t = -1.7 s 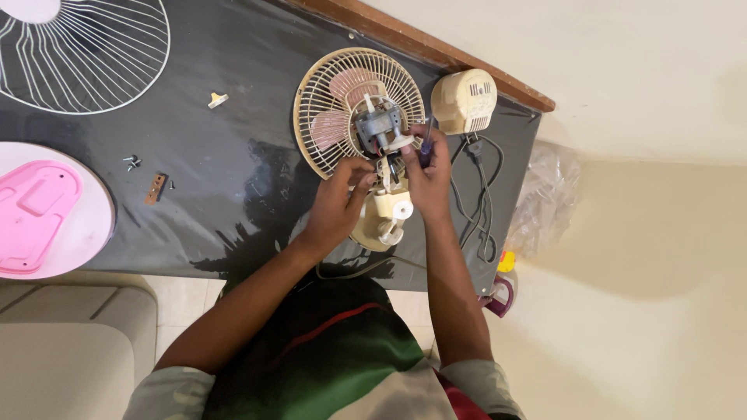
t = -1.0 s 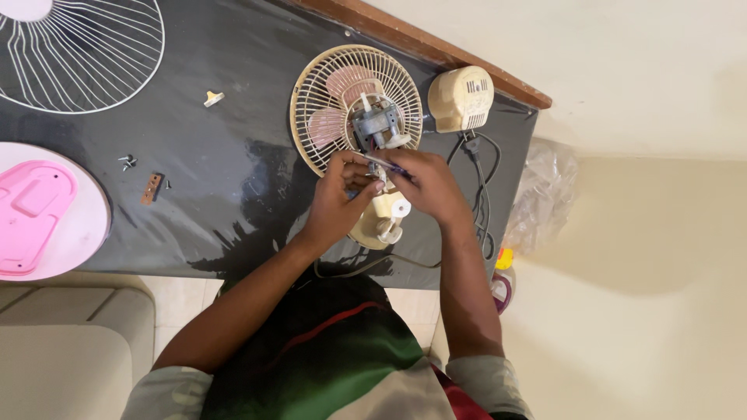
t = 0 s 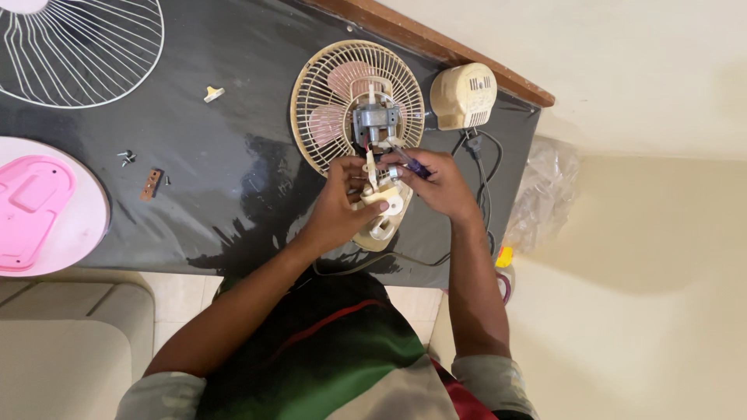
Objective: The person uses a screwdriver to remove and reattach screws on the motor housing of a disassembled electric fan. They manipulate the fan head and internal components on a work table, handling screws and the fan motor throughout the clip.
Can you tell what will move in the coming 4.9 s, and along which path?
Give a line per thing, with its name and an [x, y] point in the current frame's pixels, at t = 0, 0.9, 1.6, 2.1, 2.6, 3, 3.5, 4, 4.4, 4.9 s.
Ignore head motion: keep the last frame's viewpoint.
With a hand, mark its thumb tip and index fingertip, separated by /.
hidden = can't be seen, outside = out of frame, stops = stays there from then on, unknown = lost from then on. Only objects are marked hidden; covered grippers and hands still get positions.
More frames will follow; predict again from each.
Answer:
cream table fan with pink blades: [372, 125] [373, 124] [374, 125] [376, 126] [374, 125] [375, 125] [378, 126] [377, 127] [379, 128] [400, 135]
blue-handled screwdriver: [411, 162] [409, 182] [409, 187] [400, 192] [419, 201] [404, 212] [403, 211] [400, 205] [407, 197] [436, 201]
left hand: [386, 204]/[364, 163] [376, 193]/[354, 153] [350, 166]/[353, 141] [366, 188]/[371, 179] [367, 199]/[370, 182] [375, 204]/[381, 190] [370, 198]/[374, 175] [358, 187]/[371, 166] [361, 187]/[364, 167] [379, 185]/[384, 164]
right hand: [397, 174]/[388, 158] [387, 193]/[392, 174] [388, 195]/[389, 181] [393, 201]/[391, 187] [387, 208]/[399, 190] [390, 216]/[407, 211] [384, 209]/[401, 180] [385, 212]/[401, 187] [382, 207]/[404, 190] [400, 211]/[413, 191]

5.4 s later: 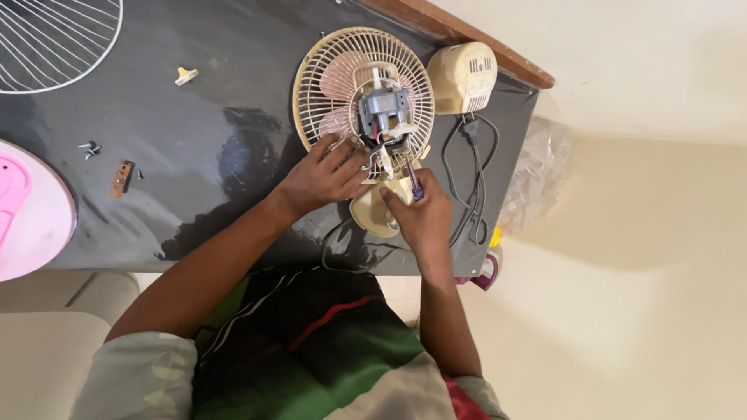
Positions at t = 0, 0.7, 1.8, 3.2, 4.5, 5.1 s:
cream table fan with pink blades: [379, 114] [381, 114] [387, 110] [380, 115] [366, 134] [372, 184]
blue-handled screwdriver: [414, 183] [430, 199] [427, 211] [385, 210] [400, 203] [417, 267]
left hand: [365, 182]/[360, 163] [362, 182]/[367, 161] [387, 178]/[418, 166] [368, 190]/[391, 178] [317, 48]/[308, 38] [287, 103]/[271, 110]
right hand: [384, 188]/[404, 178] [409, 210]/[410, 184] [397, 227]/[429, 214] [378, 209]/[398, 188] [373, 206]/[399, 180] [389, 248]/[418, 227]

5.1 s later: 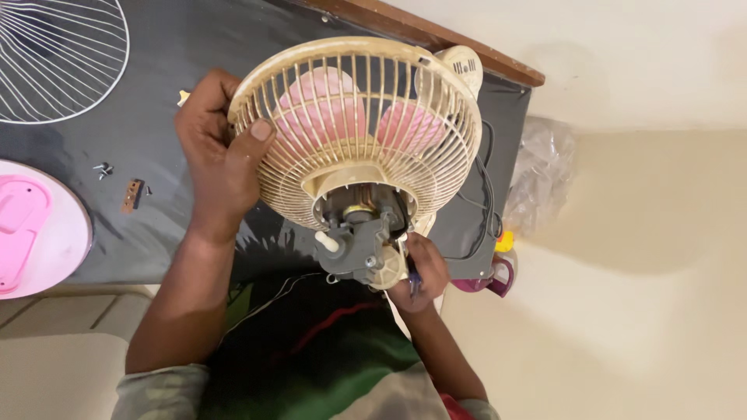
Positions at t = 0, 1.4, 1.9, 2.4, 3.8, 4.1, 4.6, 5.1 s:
cream table fan with pink blades: [360, 192] [336, 162] [313, 120] [317, 106] [307, 108] [306, 105] [302, 99] [294, 97]
blue-handled screwdriver: [412, 274] [385, 251] [358, 195] [366, 179] [374, 169] [369, 200] [318, 166] [320, 154]
left hand: [263, 118]/[253, 126] [244, 87]/[247, 89] [238, 25]/[220, 36] [241, 23]/outside [227, 18]/[219, 16] [223, 17]/[217, 13] [226, 23]/[215, 34] [212, 26]/[207, 31]
right hand: [384, 256]/[411, 233] [361, 227]/[381, 211] [328, 181]/[347, 170] [328, 166]/[346, 162] [328, 176]/[362, 158] [333, 182]/[346, 179] [292, 168]/[306, 165] [305, 162]/[319, 159]

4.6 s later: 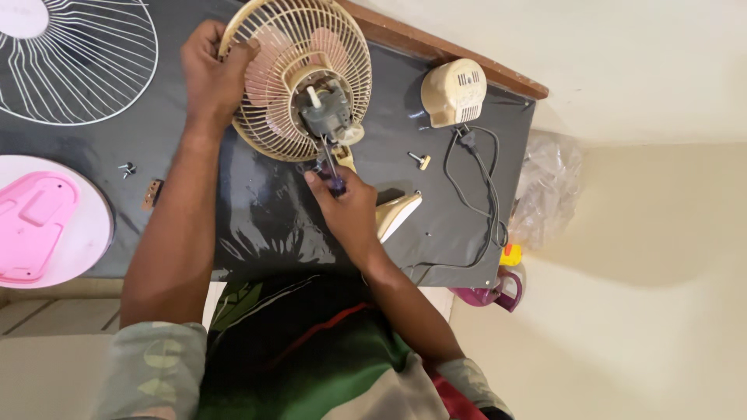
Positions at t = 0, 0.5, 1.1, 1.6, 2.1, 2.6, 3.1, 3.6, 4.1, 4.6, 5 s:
cream table fan with pink blades: [319, 111] [311, 109] [309, 113] [303, 109] [296, 107] [293, 107] [288, 103] [287, 101] [288, 102] [287, 110] [289, 110]
blue-handled screwdriver: [333, 173] [335, 162] [391, 135] [386, 124] [361, 124] [360, 122] [355, 123] [354, 124] [354, 130] stops
left hand: [252, 41]/[241, 50] [239, 43]/[234, 48] [235, 46]/[229, 53] [229, 43]/[220, 44] [220, 41]/[209, 33] [205, 43]/[190, 30] [321, 162]/[277, 141] [308, 159]/[271, 139] [312, 167]/[291, 155] [316, 175]/[304, 164] [317, 175]/[308, 162]
right hand: [308, 174]/[320, 172] [320, 169]/[333, 167] [373, 143]/[373, 142] [364, 134]/[364, 125] [346, 132]/[344, 123] [342, 132]/[344, 125] [336, 133]/[338, 128] stops

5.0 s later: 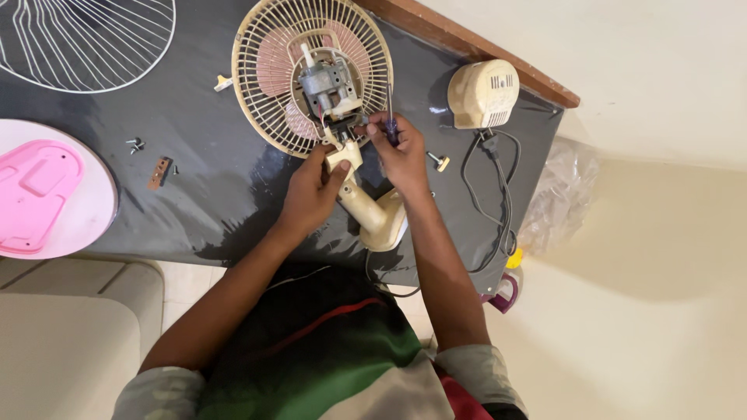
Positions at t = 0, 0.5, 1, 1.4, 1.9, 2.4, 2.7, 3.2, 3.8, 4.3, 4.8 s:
blue-handled screwdriver: [391, 123] [377, 130] [386, 123] [390, 123] [395, 118] [386, 124] [387, 126] [389, 129] [392, 126] [396, 126] [389, 130]
left hand: [347, 165]/[338, 150] [355, 170]/[340, 162] [351, 167]/[336, 156] [357, 162]/[336, 162] [359, 158]/[339, 152] [355, 160]/[337, 149] [354, 162]/[341, 142] [364, 161]/[342, 147] [377, 166]/[343, 151] [369, 166]/[346, 152] [370, 172]/[343, 159]
right hand: [370, 125]/[370, 120] [356, 137]/[368, 116] [367, 130]/[370, 120] [372, 126]/[376, 122] [375, 122]/[376, 117] [369, 130]/[367, 125] stops

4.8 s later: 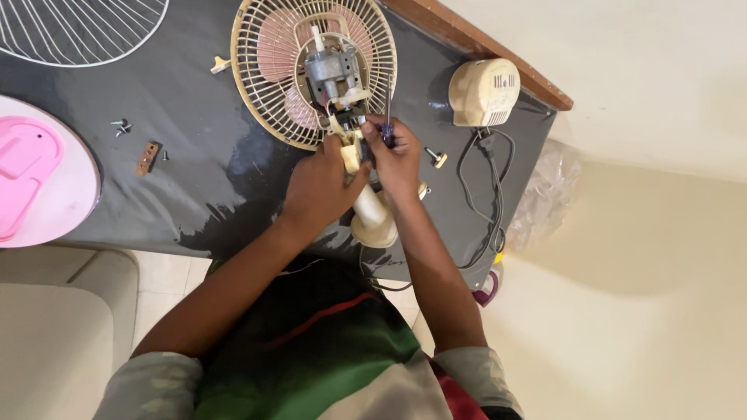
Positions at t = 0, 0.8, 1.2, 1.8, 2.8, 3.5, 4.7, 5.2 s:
blue-handled screwdriver: [388, 125] [393, 126] [388, 129] [382, 134] [378, 128] [443, 146] [463, 220] [390, 126]
left hand: [368, 167]/[340, 152] [365, 168]/[340, 153] [361, 168]/[337, 155] [365, 168]/[332, 152] [354, 182]/[369, 121] [350, 184]/[357, 132] [342, 185]/[353, 132] [343, 183]/[354, 130]
right hand: [366, 126]/[366, 121] [366, 125]/[367, 125] [360, 137]/[360, 130] [356, 136]/[357, 125] [362, 139]/[358, 127] [424, 139]/[428, 125] [440, 210]/[444, 207] [359, 128]/[361, 122]

